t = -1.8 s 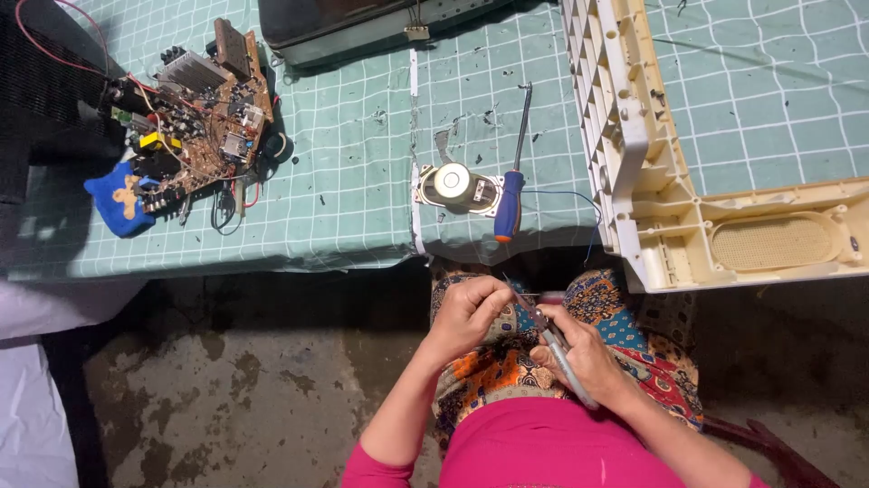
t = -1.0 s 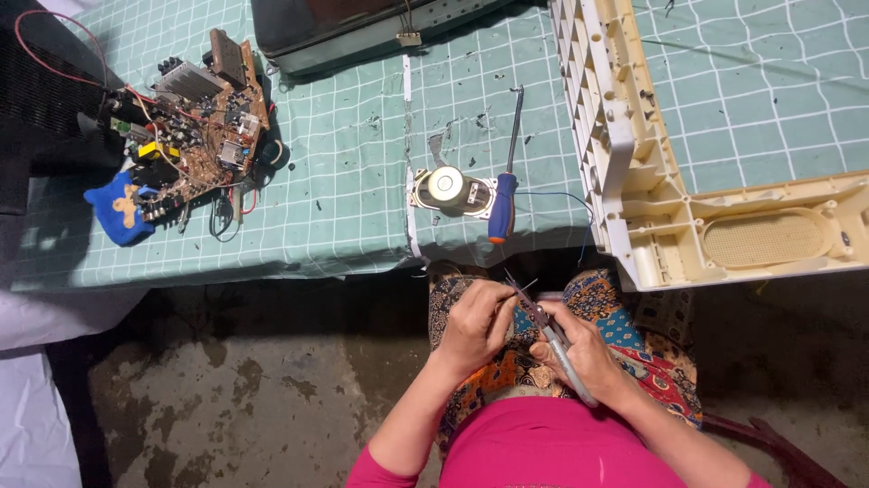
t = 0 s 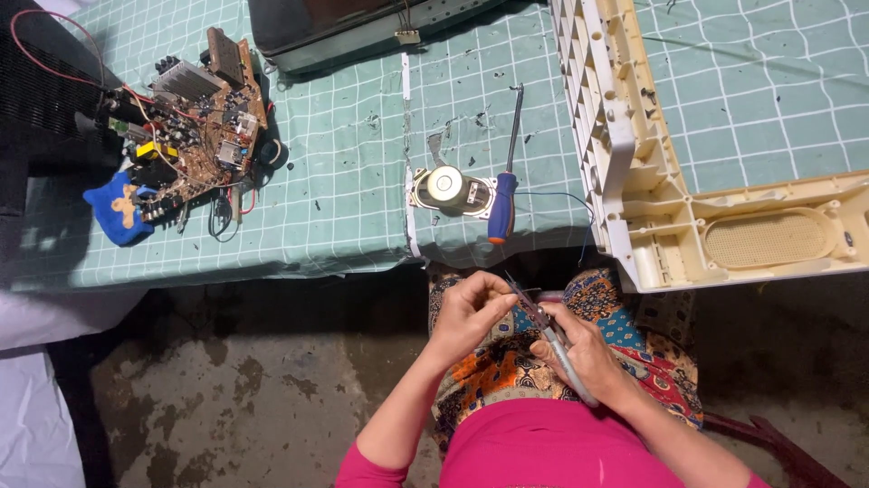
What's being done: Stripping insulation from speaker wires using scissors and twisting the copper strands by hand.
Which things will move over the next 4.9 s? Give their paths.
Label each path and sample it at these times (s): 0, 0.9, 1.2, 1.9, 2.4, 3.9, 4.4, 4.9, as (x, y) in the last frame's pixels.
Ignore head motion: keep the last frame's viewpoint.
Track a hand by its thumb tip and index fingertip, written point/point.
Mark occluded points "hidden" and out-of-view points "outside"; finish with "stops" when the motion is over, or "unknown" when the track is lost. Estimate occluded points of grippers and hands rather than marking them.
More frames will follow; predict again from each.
thin speaker wires: (515, 296) (510, 298) (513, 294) (525, 311) (526, 315) (503, 295) stops
left hand: (512, 300)/(509, 298) (508, 300)/(505, 320) (509, 296)/(516, 296) (530, 351)/(537, 268) (527, 353)/(526, 273) (500, 303)/(509, 293) stops
right hand: (528, 347)/(532, 310) (525, 349)/(528, 312) (528, 346)/(532, 311) (533, 328)/(535, 299) (535, 327)/(530, 304) (520, 354)/(530, 297) (517, 363)/(534, 289) (523, 347)/(535, 295)

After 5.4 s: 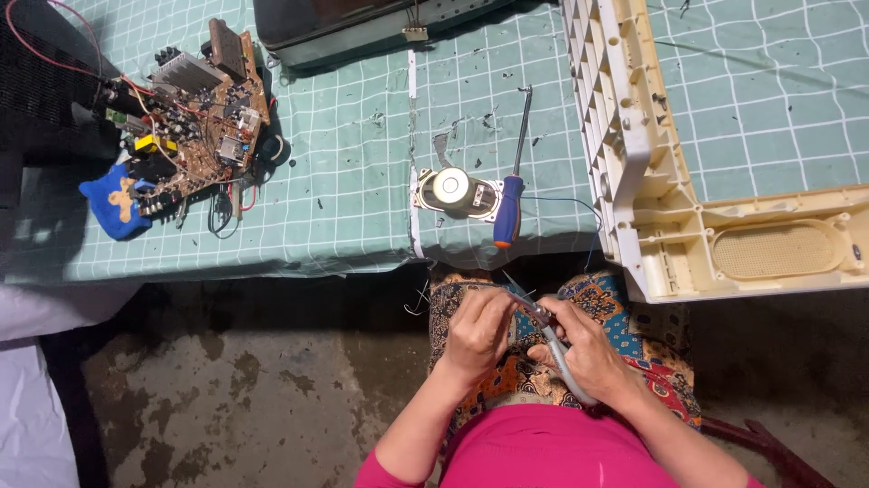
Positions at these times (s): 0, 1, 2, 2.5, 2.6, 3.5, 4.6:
left hand: (514, 303)/(512, 295) (509, 307)/(517, 310) (509, 306)/(512, 310) (509, 298)/(508, 305) (516, 300)/(512, 306) (510, 293)/(512, 300) (479, 267)/(499, 251)
right hand: (527, 354)/(535, 304) (524, 352)/(535, 307) (521, 358)/(534, 303) (524, 352)/(534, 310) (525, 352)/(535, 311) (527, 344)/(535, 308) (537, 332)/(534, 303)

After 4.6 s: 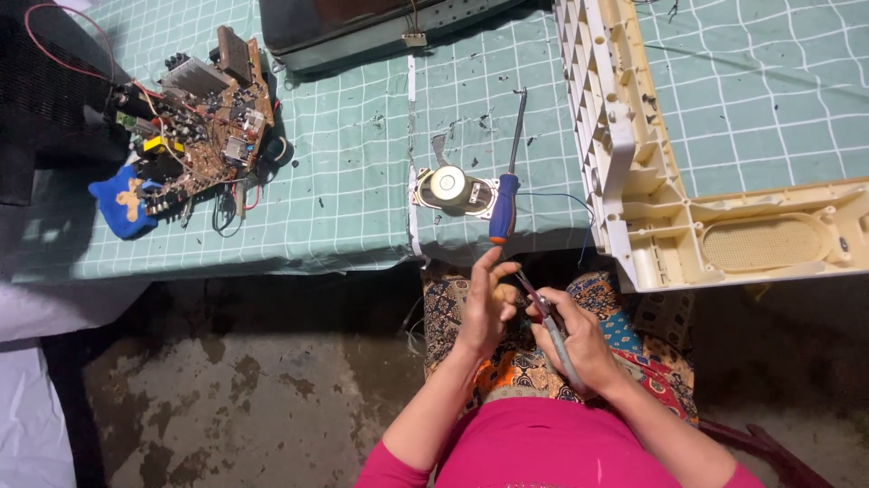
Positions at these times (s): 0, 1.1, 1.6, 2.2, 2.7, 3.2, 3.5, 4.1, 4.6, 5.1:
left hand: (477, 261)/(497, 248) (510, 301)/(513, 302) (500, 298)/(506, 295) (509, 304)/(514, 306) (506, 308)/(511, 309) (506, 304)/(515, 312) (509, 315)/(513, 319) (514, 317)/(511, 311) (523, 305)/(519, 303) (514, 304)/(516, 303)
right hand: (535, 328)/(532, 298) (534, 335)/(540, 296) (523, 357)/(534, 299) (525, 348)/(532, 302) (522, 364)/(530, 301) (524, 353)/(530, 303) (526, 356)/(530, 309) (527, 355)/(533, 311) (532, 345)/(539, 306) (533, 350)/(539, 309)

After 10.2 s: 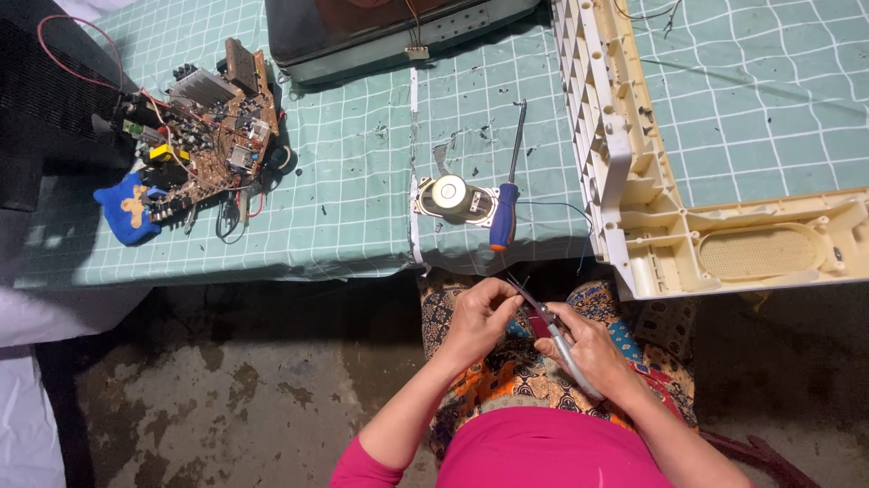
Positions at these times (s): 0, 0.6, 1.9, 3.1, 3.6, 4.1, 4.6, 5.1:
right hand: (537, 340)/(538, 310) (534, 342)/(538, 310) (524, 360)/(542, 304) (530, 343)/(538, 305) (532, 344)/(538, 306) (532, 347)/(539, 308) (536, 337)/(539, 306) (529, 347)/(540, 302)

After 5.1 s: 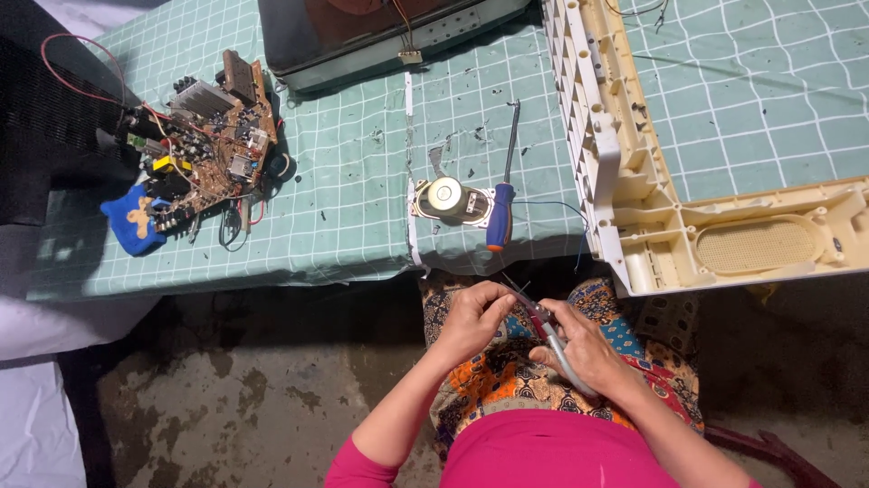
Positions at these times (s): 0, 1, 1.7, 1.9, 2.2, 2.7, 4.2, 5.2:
left hand: (511, 298)/(515, 306) (512, 295)/(513, 296) (515, 301)/(516, 307) (517, 295)/(516, 298) (515, 292)/(516, 289) (516, 298)/(519, 303) (508, 295)/(509, 305) (518, 293)/(518, 284)
right hand: (527, 349)/(537, 303) (529, 344)/(533, 311) (530, 342)/(536, 306) (531, 339)/(535, 306) (537, 333)/(533, 310) (533, 343)/(538, 308) (523, 343)/(526, 308) (535, 332)/(533, 302)

